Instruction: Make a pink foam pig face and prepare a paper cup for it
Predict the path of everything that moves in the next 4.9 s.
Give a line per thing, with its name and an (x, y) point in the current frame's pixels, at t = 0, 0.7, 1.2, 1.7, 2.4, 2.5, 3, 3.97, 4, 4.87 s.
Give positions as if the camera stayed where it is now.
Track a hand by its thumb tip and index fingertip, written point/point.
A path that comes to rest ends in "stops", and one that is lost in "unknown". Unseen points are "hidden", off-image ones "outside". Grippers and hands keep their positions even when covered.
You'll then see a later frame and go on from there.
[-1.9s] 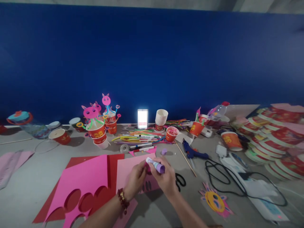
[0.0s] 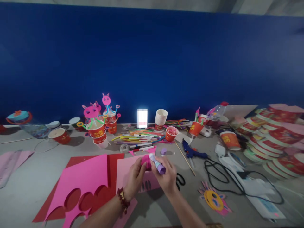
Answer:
pink foam pig face: (146, 162) (144, 162) (146, 164) (147, 163) (146, 163) (146, 163) (143, 157) (146, 155) (146, 154) (142, 155)
purple and white glue stick: (158, 164) (154, 167) (155, 164) (156, 163) (156, 163) (157, 163) (183, 153) (167, 152) (167, 152) (163, 155)
left hand: (147, 162)/(150, 160) (148, 164)/(150, 159) (148, 164)/(151, 159) (147, 164)/(151, 158) (147, 163)/(151, 158) (147, 163)/(150, 158) (143, 158)/(145, 156) (146, 153)/(147, 153) (145, 153)/(147, 153) (142, 154)/(144, 153)
right hand: (153, 162)/(154, 160) (151, 165)/(150, 162) (150, 164)/(150, 161) (152, 161)/(152, 160) (153, 161)/(153, 160) (153, 161)/(153, 161) (181, 153)/(181, 151) (166, 151)/(169, 151) (165, 151)/(168, 151) (154, 157)/(154, 153)

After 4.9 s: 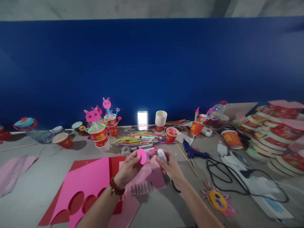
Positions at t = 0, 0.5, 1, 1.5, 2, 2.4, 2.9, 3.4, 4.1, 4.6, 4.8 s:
pink foam pig face: (142, 156) (138, 155) (143, 160) (144, 163) (146, 160) (143, 155) (144, 156) (148, 159) (150, 159) (145, 157) (145, 157)
purple and white glue stick: (162, 156) (152, 165) (154, 165) (153, 164) (156, 160) (167, 146) (165, 147) stops
purple glue stick cap: hidden (146, 155) (148, 155) (149, 157) (152, 155) (168, 143) stops
left hand: (141, 155)/(144, 154) (138, 154)/(139, 153) (142, 159)/(143, 157) (144, 162)/(145, 159) (145, 159)/(147, 155) (142, 155)/(145, 154) (144, 156)/(145, 157) (147, 159)/(144, 155) (147, 160)/(149, 159) (145, 157)/(144, 159) (144, 157)/(144, 159)
right hand: (154, 158)/(153, 154) (148, 169)/(154, 145) (149, 167)/(154, 146) (150, 169)/(154, 147) (156, 164)/(154, 149) (164, 148)/(165, 145) (166, 153)/(170, 147) (154, 161)/(153, 161) (150, 159)/(152, 157) (155, 163)/(153, 163) (160, 170)/(153, 168)

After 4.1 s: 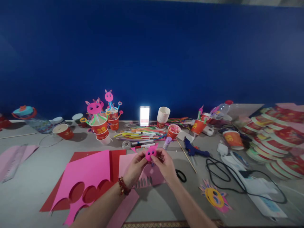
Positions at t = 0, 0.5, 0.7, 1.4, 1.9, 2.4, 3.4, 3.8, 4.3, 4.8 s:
pink foam pig face: (151, 155) (146, 153) (146, 152) (149, 156) (153, 164) stops
left hand: (149, 156)/(150, 154) (146, 152)/(145, 154) (146, 152)/(145, 154) (149, 156)/(149, 154) (152, 166)/(157, 166) (154, 165)/(158, 166) (153, 162)/(150, 167) stops
right hand: (152, 155)/(153, 153) (156, 159)/(154, 158) (160, 166)/(153, 163) (158, 155)/(157, 155) (157, 157)/(156, 159) (155, 159)/(156, 159) (159, 156)/(160, 159) (159, 156)/(161, 159) (159, 156)/(159, 159) (156, 158)/(158, 160)

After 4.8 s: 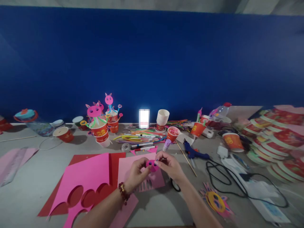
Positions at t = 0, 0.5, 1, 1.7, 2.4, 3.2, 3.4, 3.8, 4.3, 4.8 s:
pink foam pig face: (152, 165) (147, 158) (144, 156) (146, 158) (153, 166) (152, 167) (152, 166) (151, 165) stops
small pale pink ear piece: (156, 160) (150, 152) (148, 150) (149, 151) hidden hidden hidden hidden hidden hidden
small pale pink ear piece: hidden hidden hidden (156, 154) (152, 158) (152, 159) (151, 158) (151, 158) hidden hidden
left hand: (152, 164)/(151, 168) (147, 158)/(146, 160) (144, 155)/(143, 158) (146, 158)/(146, 159) (152, 166)/(151, 171) (153, 166)/(152, 171) (152, 165)/(152, 170) (151, 164)/(150, 167) stops
right hand: (155, 161)/(157, 162) (157, 162)/(155, 162) (155, 167)/(152, 163) (157, 154)/(156, 155) (153, 157)/(153, 159) (153, 158)/(152, 159) (153, 157)/(151, 156) (153, 158)/(151, 156) (150, 160)/(151, 159) (150, 159)/(151, 160)

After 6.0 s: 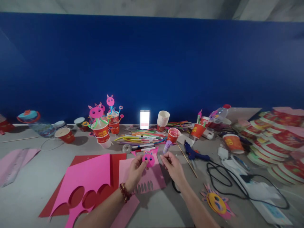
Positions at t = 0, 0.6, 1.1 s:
right hand: (161, 155)/(164, 162) (159, 158)/(163, 168) (151, 160)/(155, 166)

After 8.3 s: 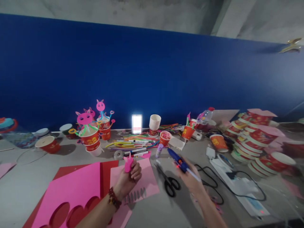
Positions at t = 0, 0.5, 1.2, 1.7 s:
pink foam pig face: (128, 165) (130, 166) (133, 164) (139, 163)
small pale pink ear piece: (130, 156) (132, 157) (139, 156) (144, 156)
small pale pink ear piece: (125, 158) (129, 157) (134, 155) (139, 155)
blue hot glue gun: (180, 161) (184, 154) (184, 156) (184, 156)
left hand: (135, 162)/(132, 168) (136, 165)/(132, 169) (131, 159)/(131, 160) (134, 161)/(135, 163)
right hand: (174, 164)/(175, 164) (188, 158)/(184, 153) (150, 173)/(152, 176) (144, 166)/(146, 171)

